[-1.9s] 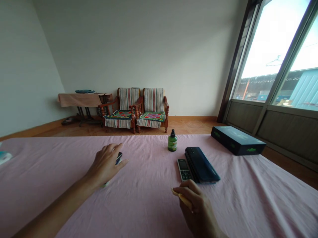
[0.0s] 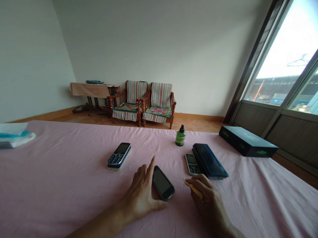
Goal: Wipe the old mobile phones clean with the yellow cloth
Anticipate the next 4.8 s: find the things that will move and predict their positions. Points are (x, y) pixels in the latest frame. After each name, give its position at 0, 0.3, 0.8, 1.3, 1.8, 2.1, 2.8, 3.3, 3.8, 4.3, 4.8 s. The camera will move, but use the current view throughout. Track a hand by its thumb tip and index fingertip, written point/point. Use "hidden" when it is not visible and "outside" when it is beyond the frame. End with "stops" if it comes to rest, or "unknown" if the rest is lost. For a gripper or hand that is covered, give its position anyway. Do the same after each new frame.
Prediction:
yellow cloth: (194, 188) (193, 189) (176, 176) (166, 188) (164, 182) (164, 176) (165, 195) (173, 204) (176, 208) (171, 209) (173, 182)
small black touchscreen phone: (162, 183) (165, 189) (161, 191) (162, 183) (159, 183) (161, 186) (160, 187) (162, 187) (162, 185) (163, 184) (165, 187)
left hand: (164, 208)/(153, 158) (158, 216)/(160, 161) (159, 215)/(161, 159) (164, 215)/(160, 158) (165, 214)/(159, 158) (163, 217)/(160, 159) (166, 216)/(161, 159) (165, 215)/(166, 172) stops
right hand: (192, 187)/(185, 183) (192, 188)/(184, 184) (178, 177)/(168, 175) (168, 188)/(162, 194) (164, 180)/(159, 185) (164, 177)/(158, 179) (167, 195)/(157, 199) (174, 207)/(165, 212) (178, 208)/(168, 217) (176, 207)/(171, 218) (176, 182)/(171, 189)

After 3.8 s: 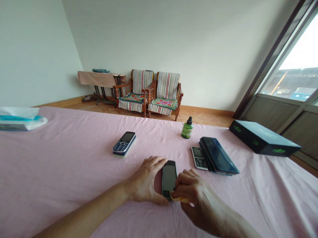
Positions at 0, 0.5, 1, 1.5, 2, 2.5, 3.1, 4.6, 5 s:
yellow cloth: (180, 198) (175, 200) (177, 173) (179, 176) (179, 181) (177, 179) (178, 191) (173, 166) (173, 167)
left hand: (169, 204)/(171, 163) (169, 206)/(171, 163) (170, 205)/(170, 162) (169, 206)/(170, 161) (167, 205)/(166, 154) (167, 207)/(167, 154) (167, 208)/(168, 155) (169, 206)/(164, 149) (169, 207)/(164, 149)
right hand: (182, 199)/(172, 206) (180, 198)/(175, 208) (180, 173)/(175, 180) (183, 179)/(174, 184) (181, 178)/(177, 187) (183, 174)/(176, 182) (183, 185)/(176, 194) (172, 165)/(169, 169) (172, 166)/(167, 168)

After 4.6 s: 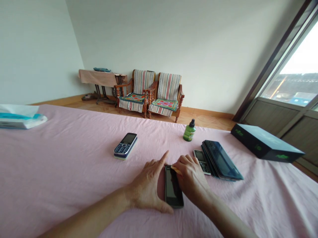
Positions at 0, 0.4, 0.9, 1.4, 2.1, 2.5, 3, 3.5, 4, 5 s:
yellow cloth: (176, 170) (175, 171) (171, 180) (170, 181) (181, 207) (180, 210) (185, 210) (181, 172) (178, 188) (190, 186)
left hand: (172, 212)/(167, 152) (172, 213)/(167, 152) (171, 213)/(167, 151) (171, 213)/(168, 153) (172, 213)/(174, 168) (173, 214)/(174, 168) (173, 214)/(175, 168) (173, 215)/(175, 168) (172, 215)/(175, 168) (171, 215)/(176, 175)
right hand: (175, 169)/(171, 173) (174, 169)/(169, 172) (171, 181)/(164, 184) (171, 179)/(164, 181) (182, 211)/(178, 215) (183, 214)/(179, 220) (190, 214)/(181, 220) (182, 172)/(175, 175) (181, 187)/(177, 197) (186, 189)/(181, 195)

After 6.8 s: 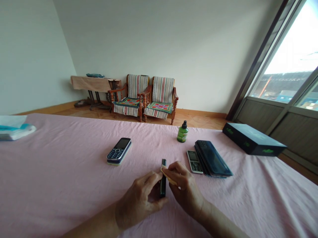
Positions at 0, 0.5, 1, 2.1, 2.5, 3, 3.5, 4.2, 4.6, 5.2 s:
yellow cloth: (168, 177) (171, 193) (170, 203) (163, 177) (172, 172) (181, 170) (180, 171) (178, 172) (179, 169) (182, 170)
small black touchscreen phone: (163, 178) (163, 178) (164, 177) (156, 177) (160, 173) (162, 173) (162, 174) (162, 174) (162, 173) (161, 169)
left hand: (163, 198)/(166, 181) (163, 199)/(162, 182) (165, 197)/(167, 180) (157, 181)/(160, 175) (156, 179)/(160, 171) (155, 179)/(159, 173) (155, 179)/(158, 172) (155, 179)/(159, 173) (156, 179)/(160, 172) (156, 174)/(157, 168)
right hand: (171, 178)/(159, 171) (172, 194)/(159, 187) (171, 203)/(158, 197) (165, 178)/(156, 173) (174, 173)/(165, 165) (179, 170)/(174, 174) (180, 172)/(176, 178) (180, 171)/(172, 162) (177, 168)/(170, 165) (179, 168)/(174, 173)

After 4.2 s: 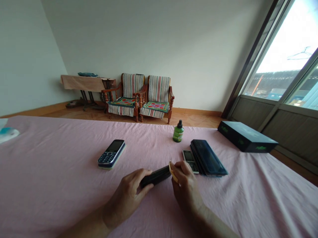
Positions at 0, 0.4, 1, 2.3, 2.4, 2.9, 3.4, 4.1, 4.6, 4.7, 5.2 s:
yellow cloth: (173, 174) (174, 170) (177, 171) (177, 172) (174, 174) (169, 178) (155, 197) (167, 181) (170, 181) (168, 183) (160, 195)
small black touchscreen phone: (157, 177) (157, 176) (156, 172) (160, 180) (158, 180) (157, 178) (163, 176) (157, 181) (155, 182) (156, 184) (152, 180)
left hand: (150, 183)/(153, 176) (150, 182)/(154, 175) (150, 177)/(151, 171) (159, 199)/(166, 175) (158, 195)/(166, 173) (155, 188)/(164, 174) (156, 192)/(166, 182) (154, 190)/(166, 178) (150, 186)/(156, 180) (151, 186)/(156, 180) (152, 184)/(156, 177)
right hand: (176, 173)/(167, 164) (173, 170)/(165, 167) (174, 170)/(169, 175) (175, 171)/(168, 165) (175, 175)/(166, 164) (171, 177)/(162, 173) (159, 190)/(151, 194) (170, 179)/(160, 176) (166, 178)/(158, 173) (164, 180)/(156, 176) (163, 196)/(152, 180)

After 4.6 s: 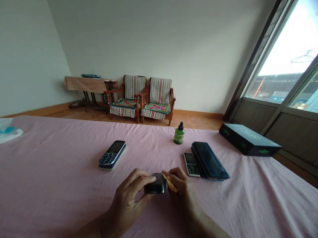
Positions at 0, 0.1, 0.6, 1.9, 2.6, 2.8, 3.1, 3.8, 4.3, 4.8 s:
yellow cloth: (170, 184) (169, 186) (160, 197) (171, 196) (164, 200) (162, 186) (161, 181) (160, 186) (161, 195) (164, 209)
small black touchscreen phone: (156, 184) (156, 186) (153, 182) (157, 188) (159, 190) (159, 191) (160, 192) (160, 195) stops
left hand: (150, 188)/(157, 182) (151, 189)/(157, 183) (153, 186)/(157, 179) (154, 193)/(159, 189) (158, 214)/(156, 167) (158, 214)/(157, 166) (159, 217)/(159, 167) (159, 220)/(158, 167) (161, 221)/(161, 172) (160, 218)/(158, 165)
right hand: (167, 181)/(159, 175) (164, 183)/(156, 178) (164, 199)/(153, 182) (170, 190)/(161, 190) (164, 200)/(156, 201) (165, 187)/(156, 189) (162, 182)/(157, 184) (163, 183)/(155, 185) (162, 192)/(152, 190) (165, 211)/(154, 210)

